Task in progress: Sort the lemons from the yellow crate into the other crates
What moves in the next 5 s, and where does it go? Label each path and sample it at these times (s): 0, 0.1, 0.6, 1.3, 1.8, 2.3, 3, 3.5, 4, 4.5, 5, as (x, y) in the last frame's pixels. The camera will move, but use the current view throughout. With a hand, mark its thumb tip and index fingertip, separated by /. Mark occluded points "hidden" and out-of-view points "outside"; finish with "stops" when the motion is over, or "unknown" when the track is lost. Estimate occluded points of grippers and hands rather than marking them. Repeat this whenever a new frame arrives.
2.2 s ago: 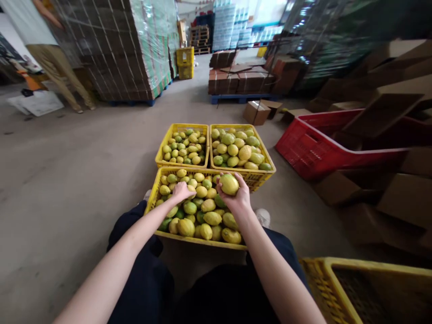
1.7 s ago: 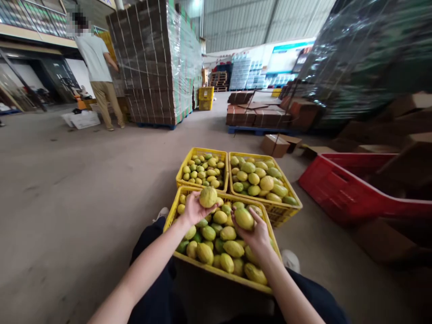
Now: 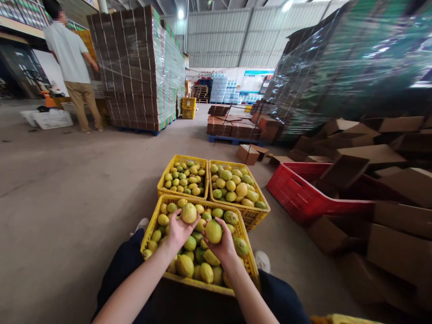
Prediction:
smooth yellow lemon: (213, 231) (213, 230) (214, 220) (210, 221) (213, 221) (211, 229) (203, 237) (214, 236) (219, 232) (216, 227) (214, 205)
large yellow-green lemon: (188, 213) (189, 211) (187, 208) (192, 209) (194, 210) (196, 230) (187, 233) (190, 232) (177, 210) (174, 208) (179, 193)
left hand: (182, 209)/(188, 204) (184, 208)/(190, 203) (179, 202)/(193, 205) (196, 210)/(191, 204) (198, 214)/(191, 203) (196, 218)/(198, 216) (185, 218)/(193, 218) (185, 219)/(192, 219) (170, 203)/(177, 201) (169, 200)/(176, 197) (176, 186)/(181, 186)
right hand: (213, 218)/(210, 220) (213, 217)/(208, 220) (218, 212)/(212, 216) (213, 213)/(209, 215) (213, 213)/(213, 214) (214, 216)/(210, 217) (204, 224)/(201, 227) (215, 220)/(213, 224) (222, 217)/(223, 225) (218, 215)/(217, 220) (213, 196)/(214, 201)

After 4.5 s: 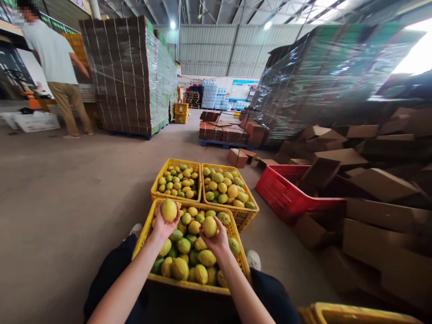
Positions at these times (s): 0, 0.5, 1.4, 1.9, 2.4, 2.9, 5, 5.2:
smooth yellow lemon: (209, 227) (207, 205) (209, 212) (208, 211) (211, 212) (211, 212) (209, 213) (200, 213)
large yellow-green lemon: (169, 210) (174, 196) (172, 199) (175, 205) (168, 213) (178, 209) (178, 211) (189, 221)
left hand: (164, 202)/(171, 199) (170, 188)/(176, 188) (171, 198)/(177, 193) (171, 197)/(178, 199) (164, 205)/(169, 206) (173, 202)/(178, 203) (176, 200)/(180, 195) (187, 209)/(189, 203)
right hand: (212, 215)/(211, 220) (206, 197)/(207, 202) (209, 199)/(207, 206) (208, 201)/(207, 208) (208, 203)/(209, 206) (211, 202)/(210, 207) (211, 203)/(208, 204) (196, 211)/(200, 206)

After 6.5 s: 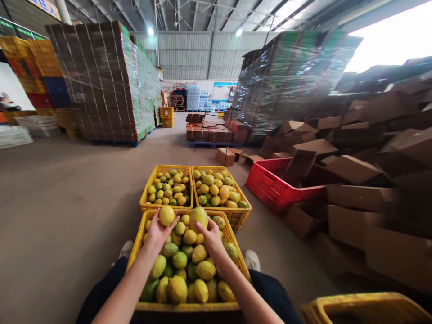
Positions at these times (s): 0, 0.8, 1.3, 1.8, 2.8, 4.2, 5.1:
smooth yellow lemon: (167, 216) (155, 213) (166, 213) (162, 213) (155, 216) (170, 215) (174, 217)
large yellow-green lemon: (198, 219) (210, 219) (206, 222) (205, 219) (204, 218) (206, 219) (203, 222)
left hand: (161, 210)/(166, 204) (157, 213)/(163, 206) (164, 205)/(168, 206) (159, 208)/(166, 204) (153, 208)/(159, 208) (165, 205)/(172, 205) (170, 206)/(178, 207)
right hand: (194, 222)/(195, 216) (211, 208)/(206, 217) (206, 210)/(202, 214) (207, 207)/(204, 212) (204, 208)/(206, 208) (207, 208)/(204, 211) (202, 212)/(201, 214)

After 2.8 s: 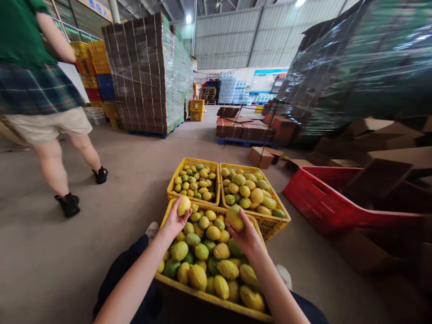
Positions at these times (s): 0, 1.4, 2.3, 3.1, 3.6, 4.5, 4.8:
smooth yellow lemon: (183, 206) (197, 208) (202, 211) (200, 216) (203, 216) (199, 210) (204, 211)
large yellow-green lemon: (234, 219) (236, 220) (232, 222) (227, 219) (228, 220) (221, 220) (224, 218)
left hand: (181, 198)/(187, 199) (193, 198)/(200, 199) (199, 200)/(206, 202) (211, 227)/(200, 207) (204, 205)/(205, 207) (209, 214)/(196, 201) (209, 212)/(203, 203)
right hand: (236, 208)/(237, 210) (238, 209)/(234, 212) (232, 212)/(231, 214) (216, 225)/(230, 211) (226, 213)/(227, 210) (213, 224)/(226, 213) (218, 222)/(227, 213)

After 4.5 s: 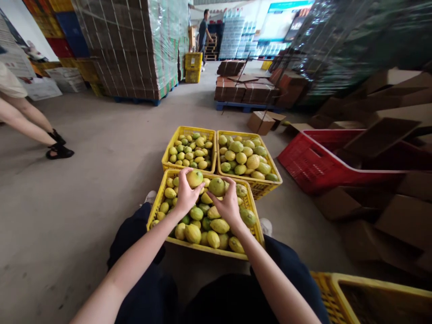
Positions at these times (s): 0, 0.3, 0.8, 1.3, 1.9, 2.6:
large yellow-green lemon: (217, 186) (220, 185) (220, 187) (225, 190) (221, 188) (232, 183)
left hand: (204, 182)/(192, 170) (205, 180)/(199, 171) (187, 170)/(197, 169) (189, 174)/(202, 174) (190, 172)/(201, 174) (206, 184)/(200, 171)
right hand: (209, 191)/(222, 180) (213, 189)/(223, 180) (226, 183)/(220, 182) (230, 177)/(222, 183) (230, 176)/(224, 179) (221, 184)/(240, 180)

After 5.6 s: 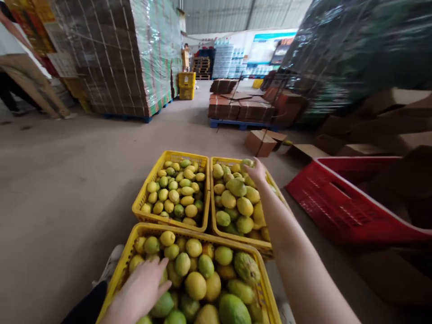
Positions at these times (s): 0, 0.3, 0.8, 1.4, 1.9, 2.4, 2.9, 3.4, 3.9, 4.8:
oval pale green lemon: hidden hidden hidden (165, 316) (219, 322) outside outside outside outside outside
bumpy green lemon: (234, 310) (234, 310) (234, 310) (234, 310) (234, 310) (234, 310) (234, 310) (234, 310) (209, 316) outside
left hand: (166, 282)/(168, 263) (159, 283)/(159, 267) (148, 309)/(149, 291) outside/(101, 304) outside/(112, 308) outside/(148, 322) outside/(145, 299) outside/(200, 309) unknown
right hand: (243, 165)/(246, 157) (246, 185)/(245, 173) (270, 321)/(263, 296) outside/(162, 308) outside/(223, 306) (271, 323)/(257, 310) outside outside/(279, 317) outside/(281, 321) outside

